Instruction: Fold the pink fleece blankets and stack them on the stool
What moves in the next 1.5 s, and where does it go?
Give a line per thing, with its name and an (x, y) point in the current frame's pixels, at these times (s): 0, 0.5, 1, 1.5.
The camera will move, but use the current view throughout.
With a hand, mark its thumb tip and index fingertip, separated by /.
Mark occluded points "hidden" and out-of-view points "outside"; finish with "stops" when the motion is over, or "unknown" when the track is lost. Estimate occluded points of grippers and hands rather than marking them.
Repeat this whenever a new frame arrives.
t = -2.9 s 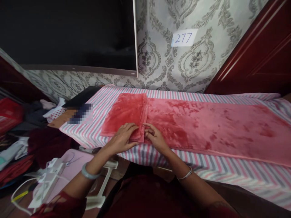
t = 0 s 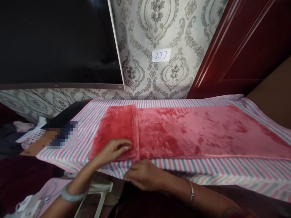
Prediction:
pink fleece blanket: (169, 132) (170, 132) (168, 131) (156, 128)
left hand: (129, 147)/(133, 145) (135, 112)/(132, 107) (137, 113)/(131, 112) (139, 111)/(137, 112)
right hand: (128, 175)/(126, 177) (128, 155)/(125, 144) (129, 151)/(129, 139) unknown

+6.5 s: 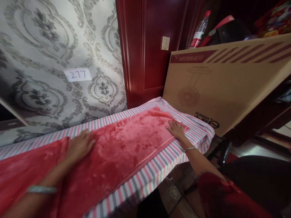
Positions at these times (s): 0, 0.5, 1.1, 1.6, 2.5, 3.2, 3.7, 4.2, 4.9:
pink fleece blanket: (104, 157) (102, 157) (107, 150) (112, 148) (112, 149) (112, 152) (109, 153) (109, 150) (106, 149)
left hand: (101, 138)/(101, 131) (139, 144)/(140, 133) (138, 144)/(143, 134) (139, 145)/(144, 135) (139, 146)/(143, 135) (127, 135)/(124, 128) (127, 134)/(124, 127) (127, 133)/(124, 127) (129, 133)/(127, 126)
right hand: (167, 127)/(168, 122) (167, 125)/(168, 121) (163, 112)/(161, 109) (158, 109)/(157, 105) (140, 122)/(138, 116) (160, 114)/(161, 111) (171, 116)/(173, 116) (178, 121)/(181, 122) (178, 123)/(179, 123)

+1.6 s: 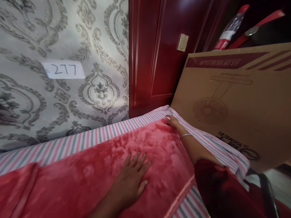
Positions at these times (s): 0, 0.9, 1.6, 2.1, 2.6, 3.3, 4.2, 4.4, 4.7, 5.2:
pink fleece blanket: (105, 179) (104, 184) (103, 184) (99, 187) (99, 184) (94, 185) (76, 212) outside outside outside
left hand: (145, 181)/(152, 163) (145, 182)/(152, 164) (128, 159)/(123, 146) (128, 158)/(124, 145) (128, 157)/(123, 145) (131, 160)/(128, 146) (159, 208)/(161, 182) (130, 170)/(135, 164) (84, 163)/(98, 160) unknown
right hand: (167, 121)/(165, 116) (146, 137)/(142, 129) (170, 127)/(170, 123) (185, 132)/(187, 132) (196, 142)/(201, 143) (197, 145)/(199, 145) (194, 137)/(193, 134) (173, 131)/(168, 124) outside outside

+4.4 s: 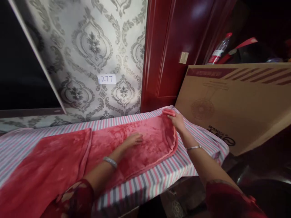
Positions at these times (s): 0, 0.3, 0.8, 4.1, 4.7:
pink fleece blanket: (109, 156) (96, 162) (96, 164) (98, 161) (98, 161)
left hand: (141, 133)/(144, 133) (117, 128)/(123, 129) unknown
right hand: (168, 116)/(166, 113) (134, 152)/(126, 152) (135, 172)/(121, 162) (167, 157)/(160, 145) (168, 158)/(165, 147)

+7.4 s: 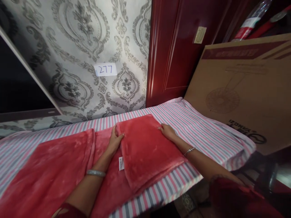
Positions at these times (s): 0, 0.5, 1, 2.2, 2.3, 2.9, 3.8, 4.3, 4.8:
right hand: (159, 128)/(160, 128) (166, 138)/(166, 132) (169, 141)/(168, 133) (132, 130)/(130, 124) (128, 132)/(127, 126) (149, 124)/(150, 118) (151, 145)/(151, 134) (163, 142)/(166, 133) (163, 142)/(166, 133)

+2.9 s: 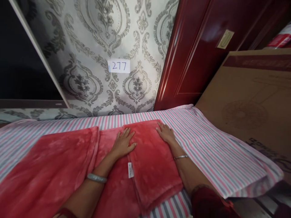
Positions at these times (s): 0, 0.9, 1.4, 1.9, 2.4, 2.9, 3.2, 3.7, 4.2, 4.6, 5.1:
pink fleece blanket: (111, 163) (110, 164) (110, 164) (112, 167) (112, 172) (109, 177) (109, 174) (110, 171) (112, 172) (113, 172) (117, 170)
left hand: (135, 144)/(134, 132) (151, 163)/(148, 142) (152, 162)/(148, 141) (162, 201)/(163, 180) (155, 186)/(156, 186) (158, 209)/(156, 207) (158, 199)/(159, 175) (159, 217)/(157, 188) (92, 176)/(87, 168) (82, 171)/(90, 159) (106, 180)/(106, 166)
right hand: (157, 128)/(158, 122) (158, 153)/(159, 140) (172, 152)/(175, 141) (172, 152)/(175, 141) (176, 182)/(170, 168) (185, 189)/(177, 181) (163, 163)/(162, 147) (161, 167)/(160, 152) stops

